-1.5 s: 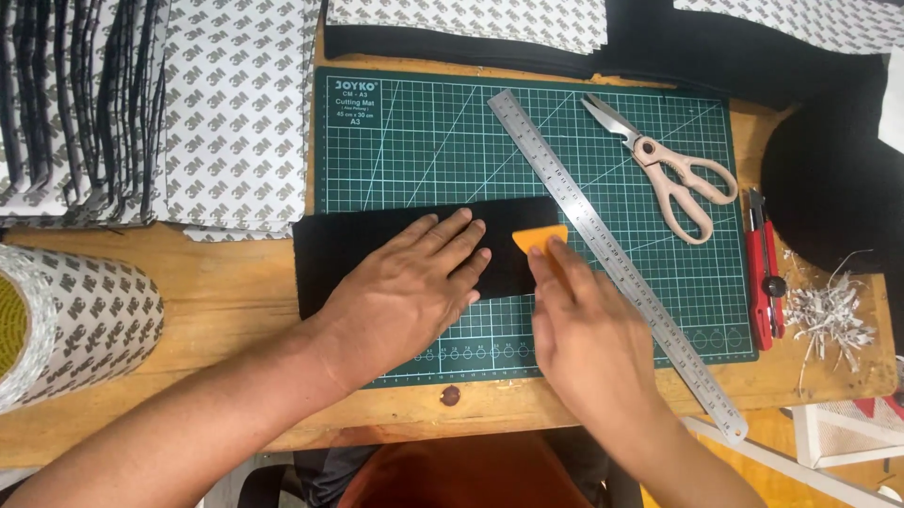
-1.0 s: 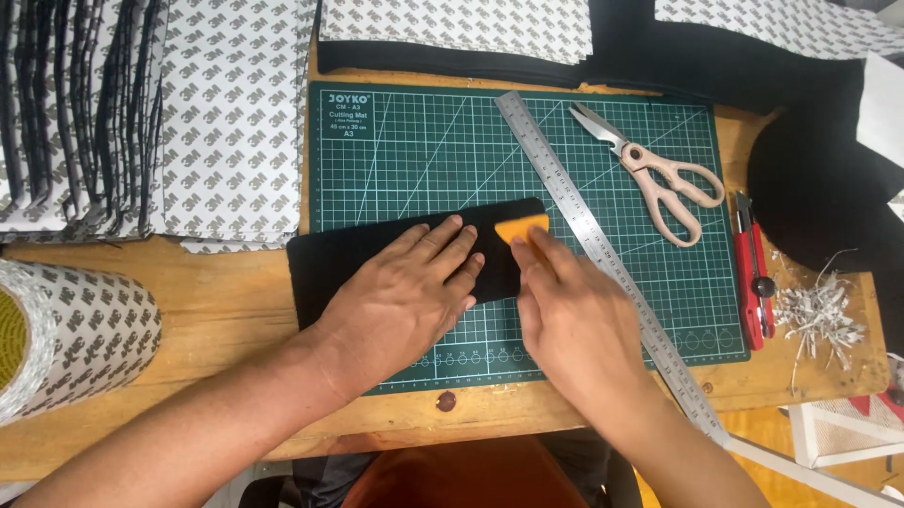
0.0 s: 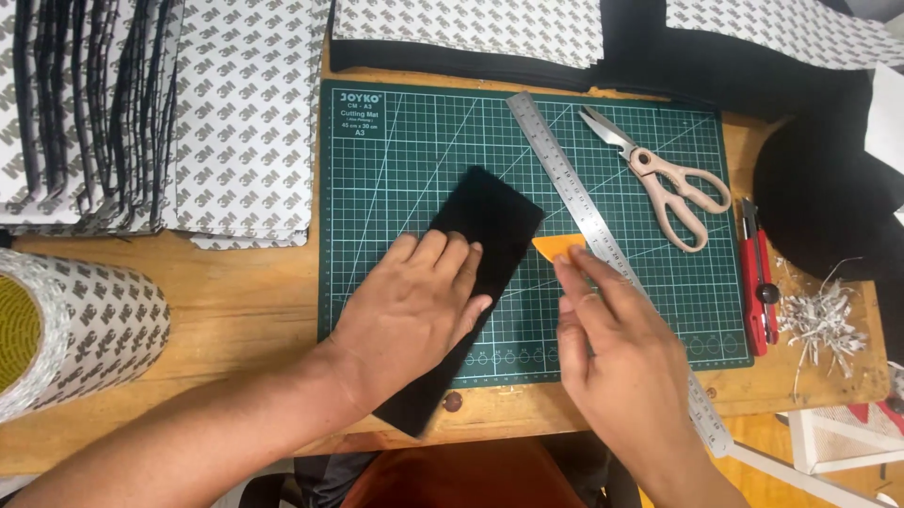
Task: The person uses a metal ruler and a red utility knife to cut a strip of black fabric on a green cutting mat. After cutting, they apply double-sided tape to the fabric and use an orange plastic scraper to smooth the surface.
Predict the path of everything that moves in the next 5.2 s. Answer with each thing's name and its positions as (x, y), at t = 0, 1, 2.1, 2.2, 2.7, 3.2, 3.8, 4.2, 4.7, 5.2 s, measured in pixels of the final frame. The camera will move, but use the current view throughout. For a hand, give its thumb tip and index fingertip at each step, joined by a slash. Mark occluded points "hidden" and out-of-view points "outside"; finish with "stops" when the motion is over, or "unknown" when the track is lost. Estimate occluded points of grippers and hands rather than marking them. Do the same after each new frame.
black fabric strip with white tape backing: (449, 302) (458, 306) (457, 304) (456, 304) (457, 303) (458, 301) (459, 300) (458, 300) (469, 291) (477, 266)
orange plastic scraper: (561, 250) (492, 201) (469, 203) (468, 199) (452, 195) (452, 184) (418, 175) (414, 175) (516, 200) (464, 187)
left hand: (489, 300)/(478, 239) (474, 287)/(458, 253) (470, 291)/(447, 261) (472, 292)/(447, 261) (474, 291)/(447, 257) (477, 285)/(455, 240) (480, 286)/(452, 235) (481, 285)/(452, 236) (484, 280)/(445, 232) (462, 268)/(426, 210)
right hand: (566, 308)/(556, 262) (496, 253)/(484, 210) (488, 253)/(466, 228) (487, 248)/(465, 223) (488, 237)/(464, 223) (493, 226)/(454, 198) (464, 214)/(423, 190) (457, 212)/(419, 188) (560, 248)/(516, 202) (487, 235)/(463, 193)

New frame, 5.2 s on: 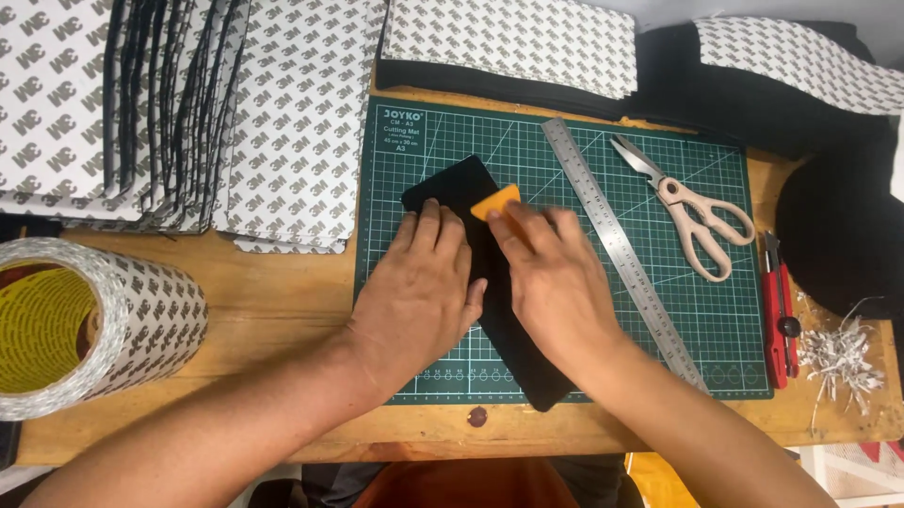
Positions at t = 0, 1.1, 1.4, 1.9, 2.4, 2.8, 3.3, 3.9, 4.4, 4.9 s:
orange plastic scraper: (497, 205) (469, 169) (467, 167) (466, 168) (465, 184) (429, 188) (516, 234) (502, 210) (519, 219) (549, 259)
left hand: (489, 283)/(457, 224) (490, 283)/(452, 226) (485, 282)/(451, 238) (483, 285)/(450, 235) (481, 283)/(451, 250) (487, 287)/(449, 255) (488, 289)/(448, 259) (487, 288)/(453, 250) (488, 289)/(452, 252) (496, 294)/(458, 244)
right hand: (517, 252)/(496, 210) (494, 211)/(468, 177) (496, 207)/(469, 195) (494, 208)/(465, 195) (497, 219)/(466, 208) (473, 220)/(444, 217) (543, 284)/(512, 262) (526, 261)/(497, 238) (546, 271)/(515, 248) (582, 319)/(553, 268)

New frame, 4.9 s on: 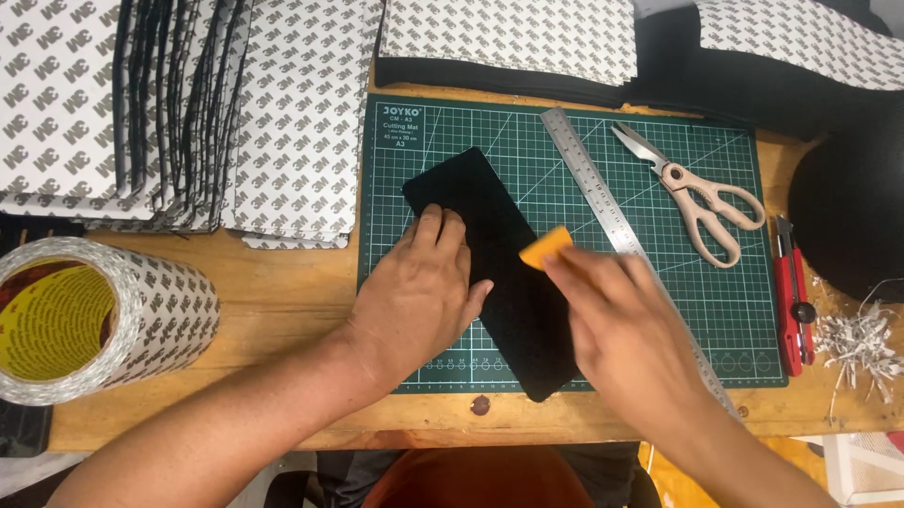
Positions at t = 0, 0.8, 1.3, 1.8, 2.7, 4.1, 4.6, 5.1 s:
orange plastic scraper: (547, 248) (535, 259) (483, 227) (491, 258) (536, 341) (532, 262) (591, 344) (556, 296)
left hand: (495, 285)/(457, 237) (494, 281)/(455, 212) (497, 285)/(454, 170) (499, 291)/(455, 172) (440, 228)/(474, 167) (481, 279)/(482, 226) stops
right hand: (582, 308)/(549, 257) (564, 317)/(537, 268) (497, 275)/(480, 229) (529, 310)/(487, 269) (557, 394)/(542, 350) (553, 321)/(536, 275) (625, 399)/(591, 352) (591, 355)/(561, 304)

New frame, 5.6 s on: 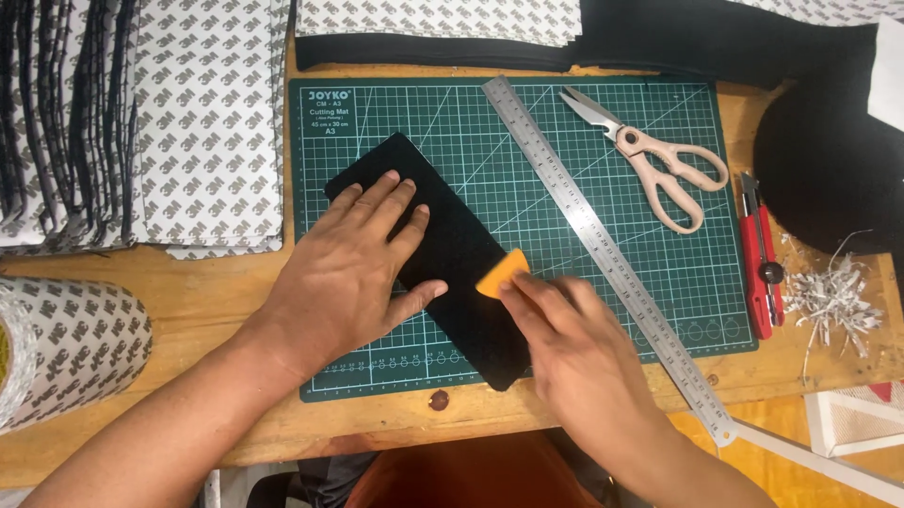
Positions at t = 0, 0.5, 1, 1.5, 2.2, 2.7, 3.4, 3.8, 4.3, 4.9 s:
black fabric strip with white tape backing: (449, 260) (447, 258) (443, 258) (443, 254) (444, 253) (441, 254) (423, 196) stops
orange plastic scraper: (504, 275) (545, 312) (479, 293) (457, 292) (449, 298) (474, 329) (459, 257) (474, 299) (477, 306) (504, 325)
left hand: (445, 287)/(424, 209) (444, 285)/(437, 209) (430, 268)/(435, 209) (429, 269)/(436, 210) (430, 268)/(436, 211) (447, 295)/(435, 209) (427, 243)/(424, 192) (434, 256)/(424, 194) stops
right hand: (543, 334)/(507, 285) (593, 373)/(548, 324) (524, 359)/(482, 306) (501, 349)/(462, 303) (498, 356)/(455, 310) (523, 383)/(477, 340) (491, 308)/(462, 266) (517, 354)/(476, 309) (524, 363)/(480, 314) (551, 380)/(505, 337)

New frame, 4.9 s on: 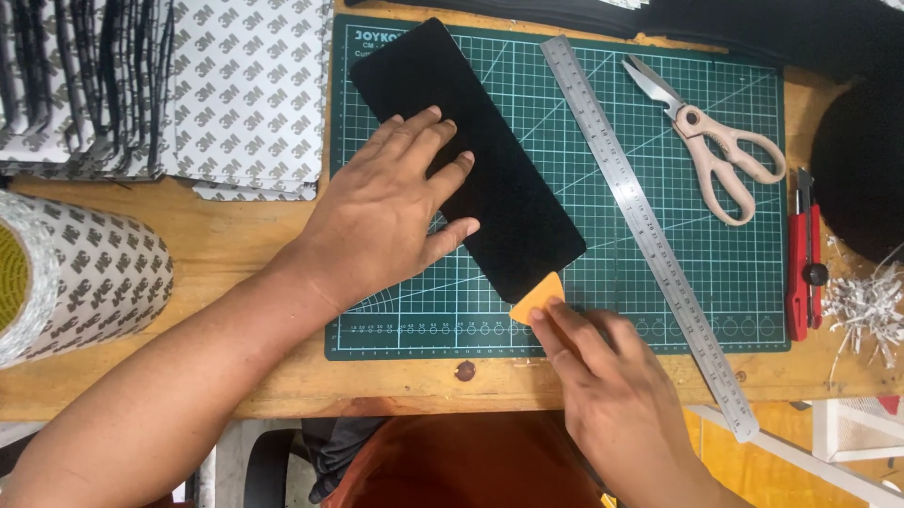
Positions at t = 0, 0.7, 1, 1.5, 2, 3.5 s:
black fabric strip with white tape backing: (466, 158) (473, 158) (470, 162) (473, 171) (471, 171) (541, 219)
orange plastic scraper: (540, 301) (576, 273) (633, 262) (667, 232) (679, 228) (679, 228)
left hand: (476, 225)/(470, 155) (475, 223)/(471, 153) (489, 260)/(511, 178) (504, 282)/(532, 233) (527, 269)/(532, 238) (426, 140)/(408, 36)
right hand: (582, 360)/(539, 313) (607, 334)/(575, 282) (652, 311)/(643, 262) (636, 289)/(658, 231) (568, 287)/(586, 238) (681, 282)/(697, 219)

